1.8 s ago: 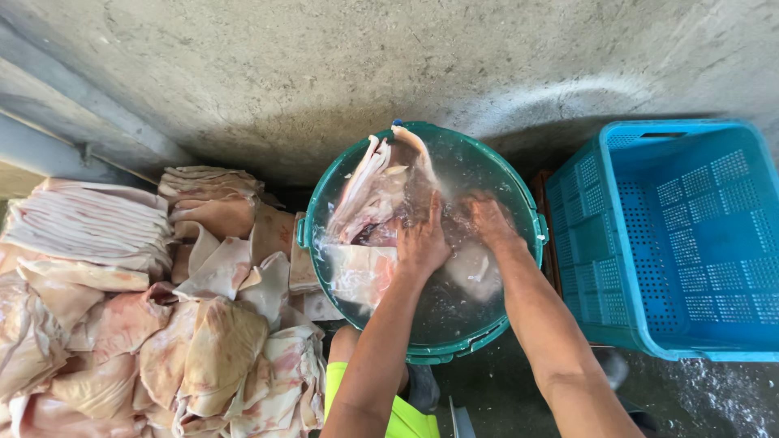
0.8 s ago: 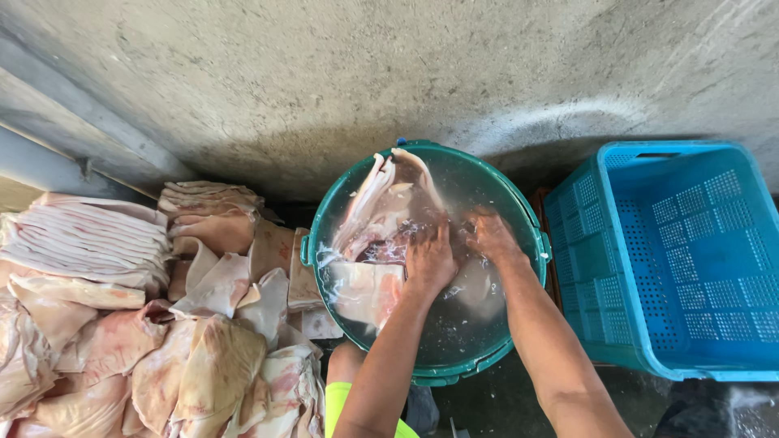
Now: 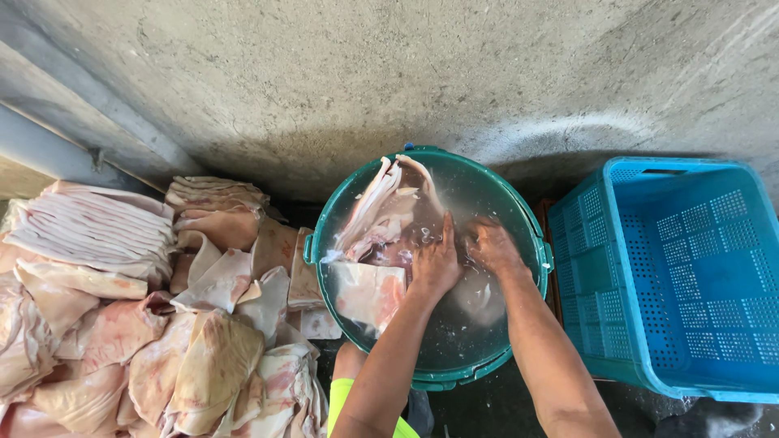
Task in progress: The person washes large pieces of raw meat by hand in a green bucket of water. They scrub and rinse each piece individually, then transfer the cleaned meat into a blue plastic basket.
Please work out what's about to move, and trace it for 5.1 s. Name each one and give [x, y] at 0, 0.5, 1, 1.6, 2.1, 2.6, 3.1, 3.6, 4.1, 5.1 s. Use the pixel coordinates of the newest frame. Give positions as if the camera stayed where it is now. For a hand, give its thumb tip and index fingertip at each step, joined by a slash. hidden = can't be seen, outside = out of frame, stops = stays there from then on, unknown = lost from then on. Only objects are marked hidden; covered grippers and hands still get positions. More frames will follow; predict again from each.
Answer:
blue plastic basket: [672, 275] [672, 275] [672, 275] [672, 275] [649, 293] [632, 294] [592, 303] [629, 282] stops
brown plastic crate: [551, 274] [551, 274] [551, 274] hidden hidden hidden hidden [513, 336] [504, 370] [504, 370]
bunch of tan pork skin pieces: [475, 290] [480, 287] [464, 269] [464, 269] [464, 269] [464, 269] [464, 269] [464, 269] [464, 269] [437, 239]
left hand: [461, 267]/[442, 216] [471, 248]/[467, 233] [547, 268]/[547, 244] [524, 272]/[528, 273] [557, 276]/[567, 282] [555, 277]/[566, 284] [498, 302]/[513, 307] [530, 363]/[527, 367] [440, 278]/[422, 231] [432, 248]/[417, 217]
right hand: [466, 241]/[466, 226] [475, 233]/[477, 227] [587, 235]/[585, 226] outside [723, 324]/[704, 325] [673, 336]/[661, 339] [681, 343]/[680, 346] [767, 283]/[773, 278] [461, 249]/[476, 214] [460, 241]/[457, 235]

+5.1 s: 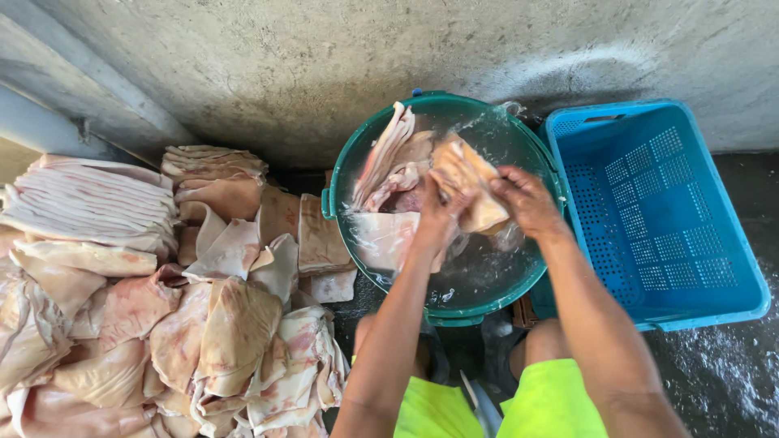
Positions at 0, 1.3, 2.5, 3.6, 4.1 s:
bunch of tan pork skin pieces: [470, 185] [458, 187] [442, 191] [461, 201] [444, 200]
left hand: [470, 191]/[448, 165] [468, 200]/[428, 169] [406, 173]/[433, 168] [442, 183]/[409, 165] [424, 166]/[434, 181]
right hand: [492, 185]/[487, 180] [463, 207]/[470, 170] [413, 196]/[414, 166] [484, 161]/[490, 151] [446, 177]/[445, 155]

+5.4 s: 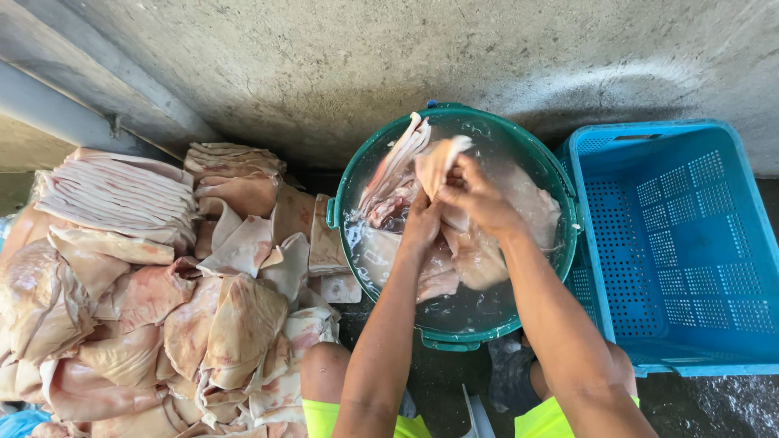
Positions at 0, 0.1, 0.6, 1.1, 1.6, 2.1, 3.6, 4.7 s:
bunch of tan pork skin pieces: [453, 195] [434, 194] [446, 211] [449, 229] [441, 209] [465, 210] [440, 192] [472, 216]
left hand: [444, 190]/[445, 178] [431, 182]/[444, 179] [431, 184]/[432, 175] [443, 217]/[449, 198] [413, 193]/[418, 190] [453, 217]/[459, 200] [440, 203]/[440, 190] [464, 216]/[454, 197]
right hand: [440, 193]/[442, 160] [427, 213]/[436, 172] [448, 208]/[447, 215] [434, 202]/[438, 171] [465, 203]/[466, 198] [491, 151]/[489, 160] [445, 210]/[464, 175] [486, 201]/[482, 191]

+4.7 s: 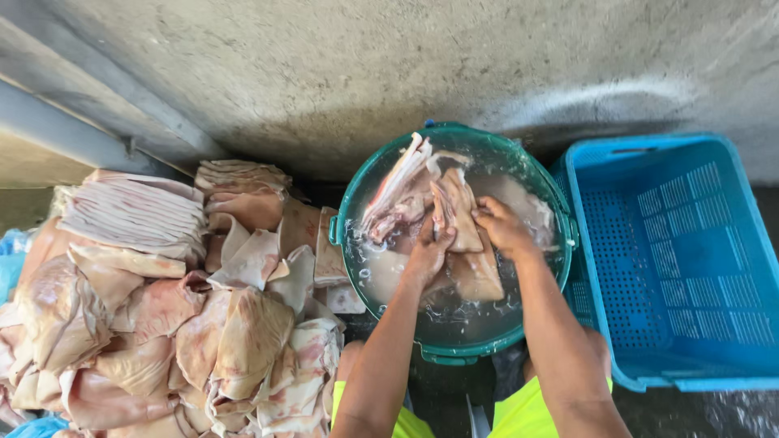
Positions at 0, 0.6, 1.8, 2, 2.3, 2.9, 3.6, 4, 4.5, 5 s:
bunch of tan pork skin pieces: [465, 229] [458, 231] [436, 227] [447, 232] [443, 236] [442, 222] [426, 222] [429, 228] [448, 231] [457, 237]
left hand: [455, 229]/[446, 210] [461, 242]/[443, 205] [435, 214]/[429, 197] [439, 218]/[432, 201] [434, 226]/[428, 207] [396, 207]/[422, 198] [412, 215]/[399, 200] [395, 213]/[403, 203] [419, 221]/[412, 201] [449, 214]/[440, 200]
right hand: [478, 213]/[475, 203] [448, 204]/[466, 183] [446, 215]/[442, 193] [467, 230]/[476, 191] [504, 218]/[501, 211] [482, 199]/[473, 207] [443, 206]/[453, 192] [447, 195]/[443, 198] [503, 181]/[513, 173] [493, 198]/[458, 202]

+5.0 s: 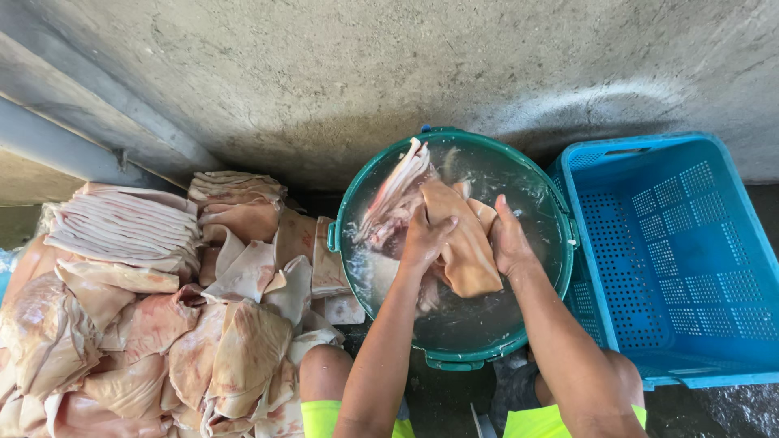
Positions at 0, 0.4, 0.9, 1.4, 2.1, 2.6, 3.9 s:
bunch of tan pork skin pieces: [463, 237] [475, 218] [485, 188] [504, 175] [503, 174] [490, 184] [621, 286]
left hand: [454, 214]/[444, 201] [463, 218]/[443, 182] [477, 204]/[470, 173] [497, 193]/[494, 165] [495, 192]/[486, 162] [482, 200]/[468, 176] [620, 283]/[614, 270]
right hand: [499, 197]/[463, 202] [483, 220]/[492, 185] [499, 208]/[506, 187] [521, 197]/[535, 175] [517, 197]/[531, 175] [501, 208]/[517, 187] [643, 299]/[649, 292]

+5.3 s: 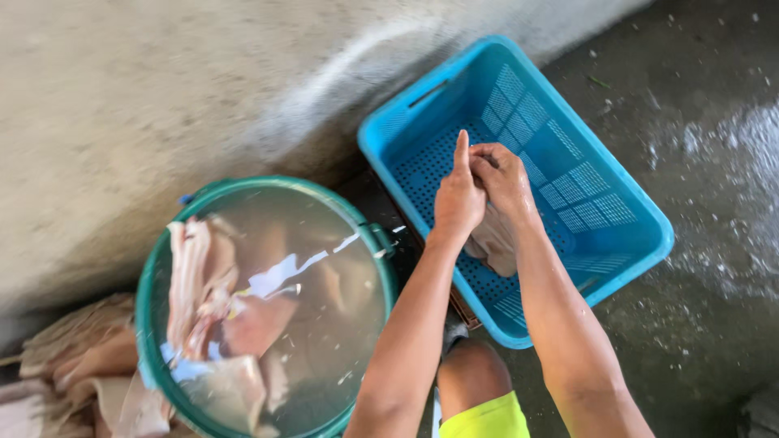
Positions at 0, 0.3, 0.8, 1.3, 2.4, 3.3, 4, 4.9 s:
bunch of pink pork skin pieces: [258, 322] [258, 322] [258, 306] [239, 325] [229, 331] [240, 335] [234, 325] [239, 355]
left hand: [478, 175]/[459, 128] [336, 249]/[319, 218] [276, 326]/[232, 299] [306, 353]/[222, 315] [253, 314]/[264, 308] [238, 332]/[248, 319] [232, 320]/[257, 292] [231, 312]/[262, 286]
right hand: [474, 159]/[471, 155] [339, 241]/[338, 230] [278, 311]/[280, 264] [278, 300]/[270, 288] [277, 322]/[258, 292] [287, 279]/[285, 258] [309, 302]/[293, 283] [237, 349]/[220, 310]

